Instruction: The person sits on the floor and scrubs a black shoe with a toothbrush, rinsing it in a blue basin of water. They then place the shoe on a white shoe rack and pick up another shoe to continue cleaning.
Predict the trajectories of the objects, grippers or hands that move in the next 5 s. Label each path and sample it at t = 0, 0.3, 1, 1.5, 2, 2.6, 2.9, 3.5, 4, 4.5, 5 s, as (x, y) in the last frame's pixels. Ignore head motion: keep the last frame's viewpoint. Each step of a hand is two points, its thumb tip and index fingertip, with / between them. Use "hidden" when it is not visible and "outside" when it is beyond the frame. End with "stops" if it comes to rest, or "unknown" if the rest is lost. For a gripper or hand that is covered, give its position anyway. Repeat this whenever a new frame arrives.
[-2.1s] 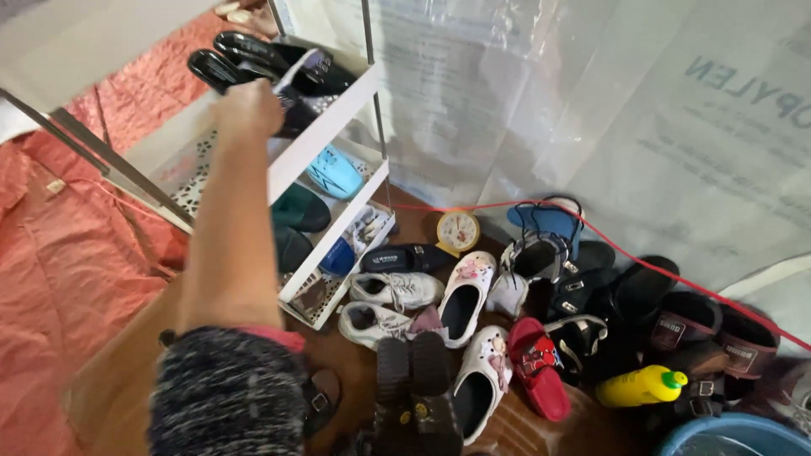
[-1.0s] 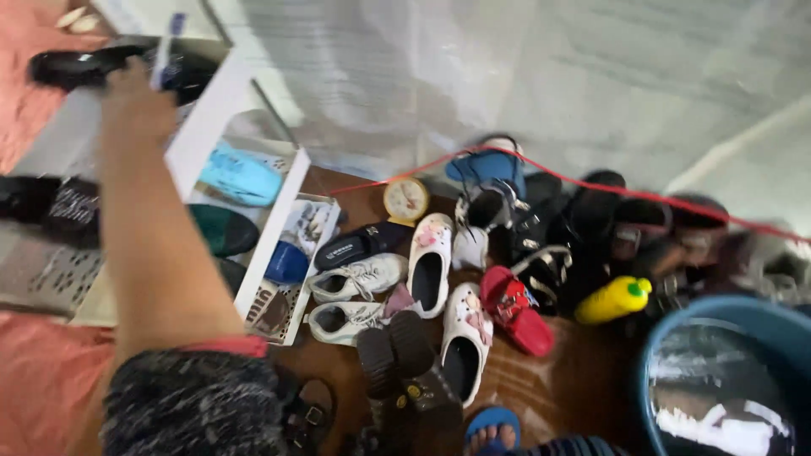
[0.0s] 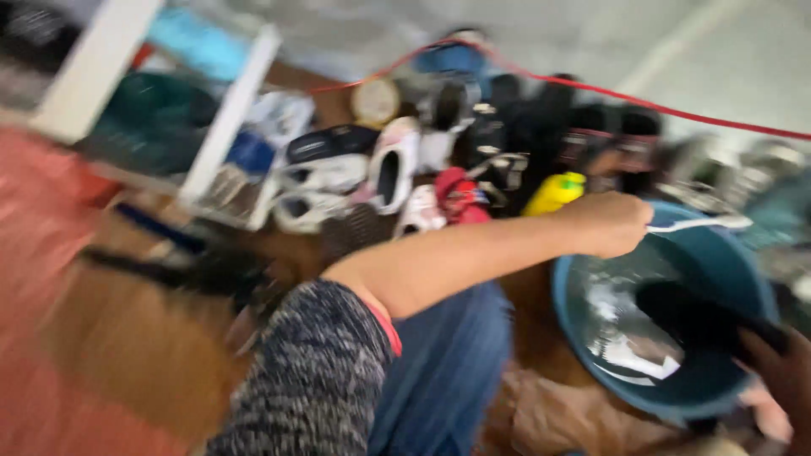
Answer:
white and purple toothbrush: (691, 224) (709, 285) (679, 301) (720, 335) (731, 349) (686, 323) (743, 366) (729, 349) (735, 353) (702, 337) (723, 334)
black slide sandal: (707, 322) (705, 301) (723, 342) (729, 350) (724, 348) (718, 351) (706, 349) (704, 355) (714, 366) (722, 361) (747, 375)
left hand: (635, 235)/(621, 237) (659, 294)/(651, 295) (639, 309)/(628, 312) (671, 340)/(663, 343) (681, 354)/(672, 353) (643, 334)/(637, 333) (691, 371)/(694, 363) (680, 356)/(678, 351) (687, 357)/(679, 354) (659, 344)/(649, 342) (587, 325)/(575, 322)
right hand: (745, 331)/(755, 338) (735, 324)/(755, 320) (750, 372)/(769, 354) (758, 378)/(772, 359) (752, 376)/(765, 356) (748, 375)/(763, 362) (734, 370)/(758, 382) (722, 366)/(752, 372) (732, 370)/(761, 374) (748, 373)/(779, 371) (765, 384)/(797, 385)

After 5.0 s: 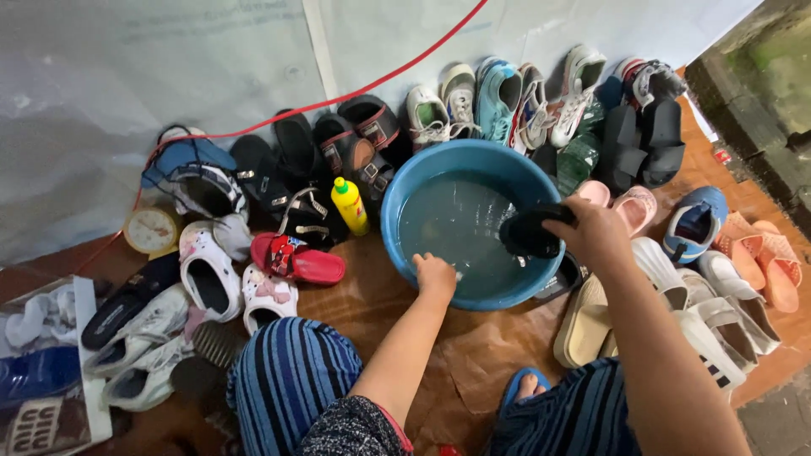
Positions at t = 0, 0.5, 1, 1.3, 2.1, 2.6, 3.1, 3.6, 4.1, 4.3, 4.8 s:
white and purple toothbrush: (495, 218) (502, 206) (523, 214) (495, 215) (459, 213) (462, 222) (464, 219) (486, 220) (468, 218) stops
black slide sandal: (536, 229) (526, 227) (528, 230) (523, 224) (524, 208) (530, 210) (526, 207) (533, 205) (529, 200) (527, 202) (527, 208)
left hand: (445, 273)/(438, 277) (482, 233)/(481, 236) (500, 241)/(494, 243) (473, 240)/(471, 243) (444, 238)/(444, 247) (447, 244)/(448, 253) (451, 245)/(453, 255) (472, 249)/(471, 254) (460, 248)/(458, 247) (461, 251)/(459, 249) (455, 247)/(458, 248)
right hand: (546, 228)/(563, 213) (537, 222)/(554, 215) (535, 224)/(552, 217) (535, 222)/(555, 213) (559, 206)/(568, 195) (563, 202)/(572, 199) (571, 192)/(578, 200) (567, 195)/(590, 166) (580, 190)/(581, 169) (553, 198)/(566, 180) (550, 228)/(562, 197)

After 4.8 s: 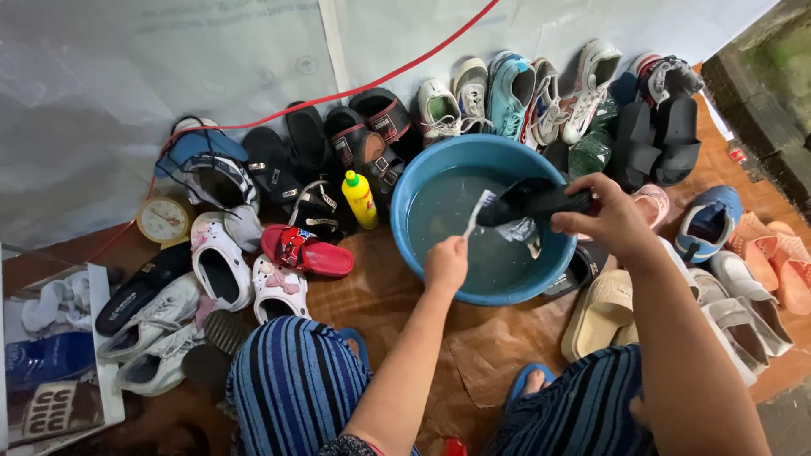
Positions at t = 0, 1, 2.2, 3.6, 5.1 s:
white and purple toothbrush: (475, 215) (477, 215) (481, 223) (473, 231) (496, 215)
black slide sandal: (535, 203) (533, 193) (519, 203) (512, 216) (524, 224)
left hand: (462, 242)/(465, 243) (472, 245)/(472, 244) (479, 254)/(479, 253) (467, 260)/(467, 261) (483, 246)/(486, 244)
right hand: (558, 223)/(571, 191) (546, 197)/(567, 189) (522, 220)/(541, 197) (538, 229)/(540, 206) (562, 231)/(562, 181)

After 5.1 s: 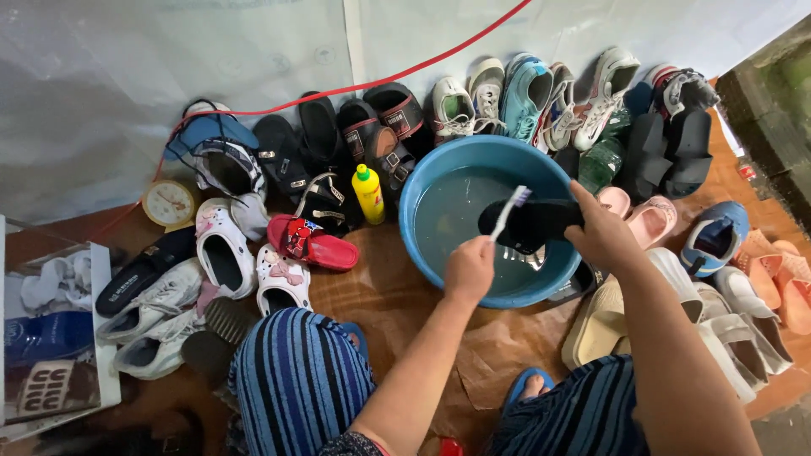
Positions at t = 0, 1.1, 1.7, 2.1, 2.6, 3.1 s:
white and purple toothbrush: (506, 214) (486, 220) (506, 222) (474, 224) (492, 215) (498, 217)
left hand: (491, 244)/(494, 243) (473, 245)/(475, 249) (493, 254)/(492, 264) (467, 249)/(469, 259) (480, 250)/(479, 251) (485, 252)/(486, 250)
right hand: (571, 233)/(574, 183) (571, 229)/(563, 196) (571, 228)/(579, 175) (573, 223)/(581, 164) (573, 227)/(584, 174) (575, 227)/(586, 175)

